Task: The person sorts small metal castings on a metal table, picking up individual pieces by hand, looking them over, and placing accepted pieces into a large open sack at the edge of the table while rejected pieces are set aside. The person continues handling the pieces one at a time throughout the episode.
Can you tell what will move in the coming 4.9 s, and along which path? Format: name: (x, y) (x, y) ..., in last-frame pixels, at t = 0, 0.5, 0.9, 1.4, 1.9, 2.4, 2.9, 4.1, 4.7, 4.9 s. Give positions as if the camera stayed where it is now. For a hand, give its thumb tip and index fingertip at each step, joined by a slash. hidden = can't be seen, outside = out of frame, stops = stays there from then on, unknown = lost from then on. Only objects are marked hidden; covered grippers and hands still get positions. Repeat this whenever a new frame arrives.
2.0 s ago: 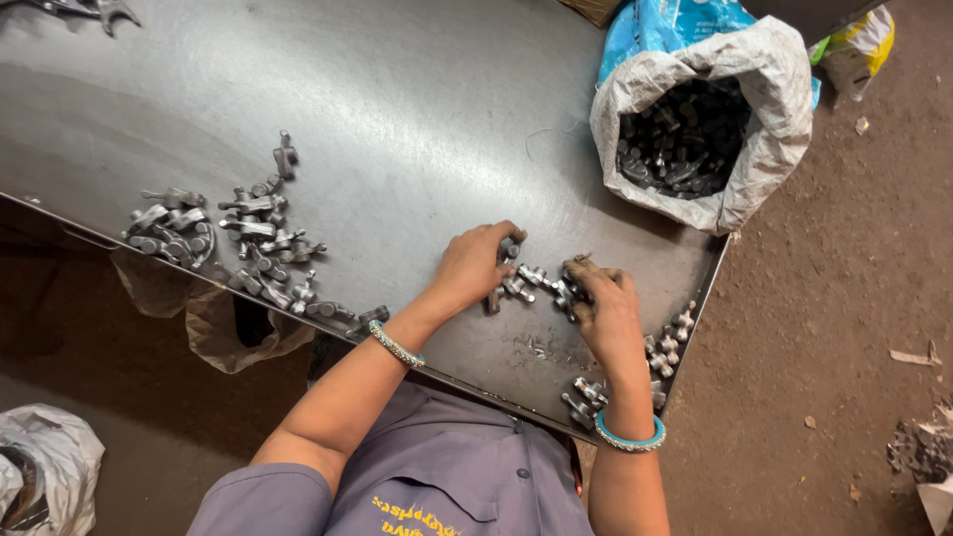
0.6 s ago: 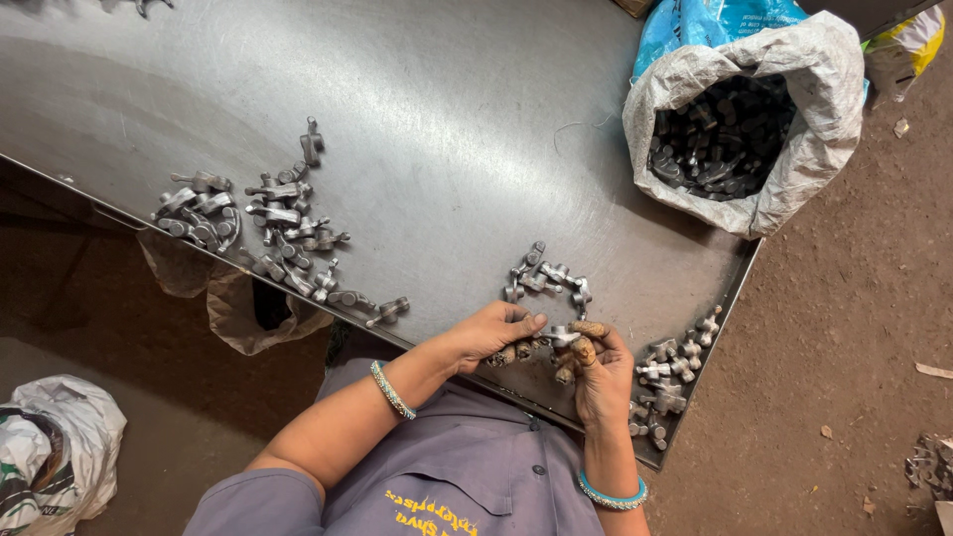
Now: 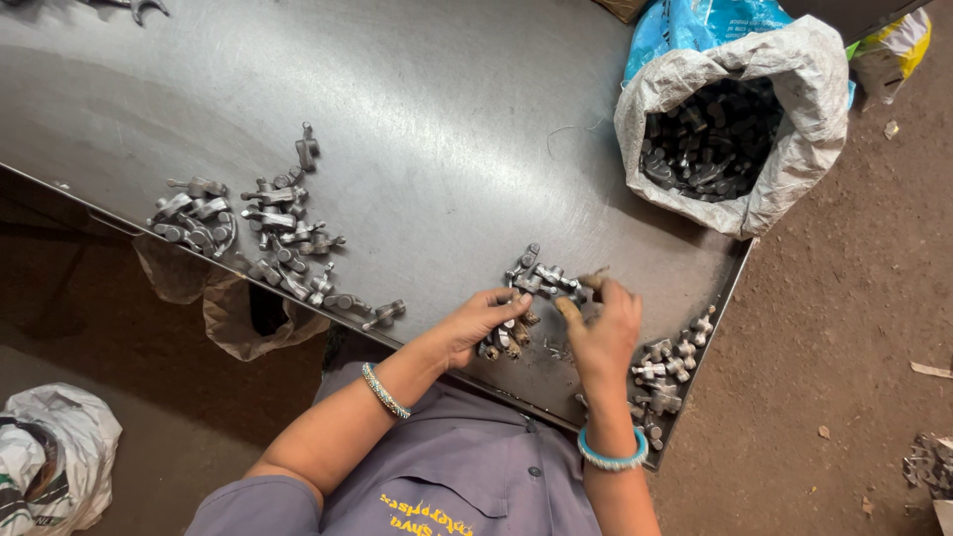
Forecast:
small metal casting: (500, 338) (507, 319) (509, 346) (510, 351) (480, 292) (506, 319) (502, 326) (522, 329) stops
small metal casting: (579, 293) (565, 335) (561, 334) (557, 337) hidden hidden hidden hidden hidden hidden
small metal casting: (551, 275) (551, 275) (551, 275) (551, 275) (555, 280) (590, 324) hidden hidden hidden hidden
small metal casting: (529, 283) (529, 283) (529, 283) (529, 283) (529, 283) (529, 283) (544, 289) (566, 330) (561, 334) (551, 330)
left hand: (528, 296)/(532, 308) (539, 345)/(528, 327) (540, 325)/(544, 331) (534, 307)/(542, 334) (505, 298)/(501, 284) (530, 331)/(526, 316) (518, 288)/(530, 297) (545, 318)/(545, 304) (544, 323)/(544, 307) (538, 314)/(540, 306)
right hand: (561, 303)/(586, 288) (578, 348)/(594, 325) (579, 344)/(582, 321) (571, 346)/(569, 329) (561, 299)/(578, 282) (623, 336)/(632, 324) (556, 295)/(566, 277) (591, 342)/(590, 330) (579, 345)/(583, 331) (558, 342)/(570, 331)

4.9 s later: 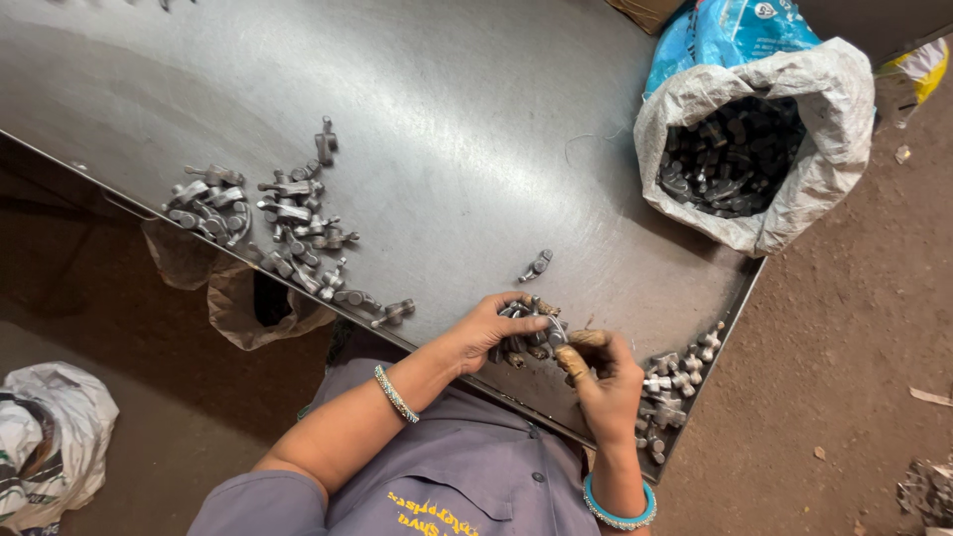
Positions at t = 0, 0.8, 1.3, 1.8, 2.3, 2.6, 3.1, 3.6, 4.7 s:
small metal casting: (521, 331) (690, 189) hidden hidden hidden hidden hidden hidden hidden
small metal casting: (557, 337) (549, 313) (545, 301) (590, 306) (600, 313) (588, 312) hidden hidden hidden
small metal casting: (536, 266) (536, 266) (536, 266) (537, 259) (533, 262) (529, 259) (544, 266) (532, 275) (615, 230)
left hand: (544, 320)/(546, 312) (684, 131)/(703, 148) (587, 213)/(600, 186) (537, 284)/(537, 233) (531, 282)/(528, 252) (529, 269)/(521, 251) (528, 267)/(524, 259) (521, 253)/(521, 260) (271, 240)/(233, 144)
right hand: (563, 349)/(575, 338) (538, 330)/(552, 304) (536, 322)/(553, 296) (596, 312)/(610, 297) (610, 324)/(596, 307) (595, 323)/(593, 302) (596, 266)/(598, 236) (552, 270)/(549, 262) (638, 214)/(636, 223)

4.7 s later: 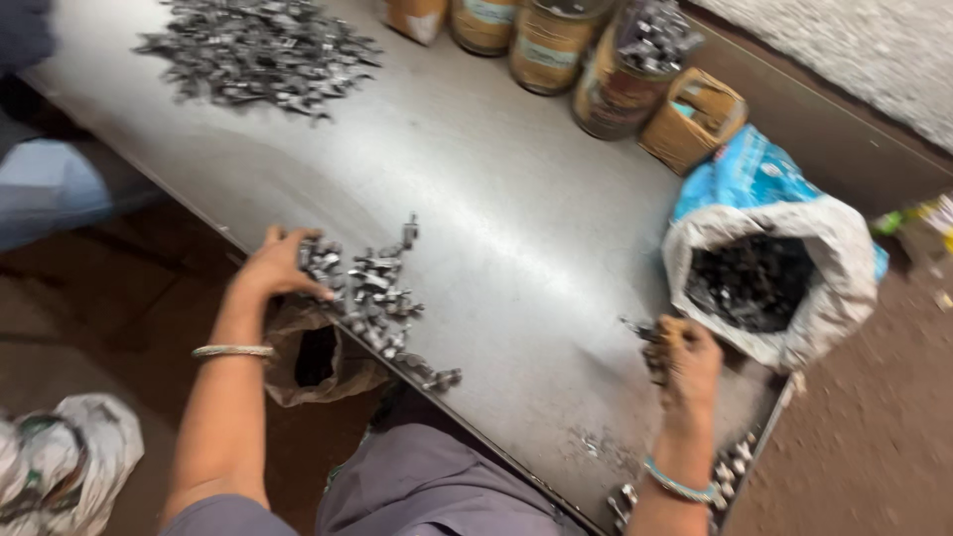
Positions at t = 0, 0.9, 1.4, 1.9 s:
pile of small metal castings: (365, 290) (382, 295) (375, 286) (331, 256)
left hand: (339, 301)/(326, 220) (360, 313)/(359, 229) (354, 304)/(365, 219) (431, 234)/(444, 210)
right hand: (667, 319)/(665, 328) (442, 378)/(449, 339) (408, 338)/(412, 295) (374, 321)/(372, 272)

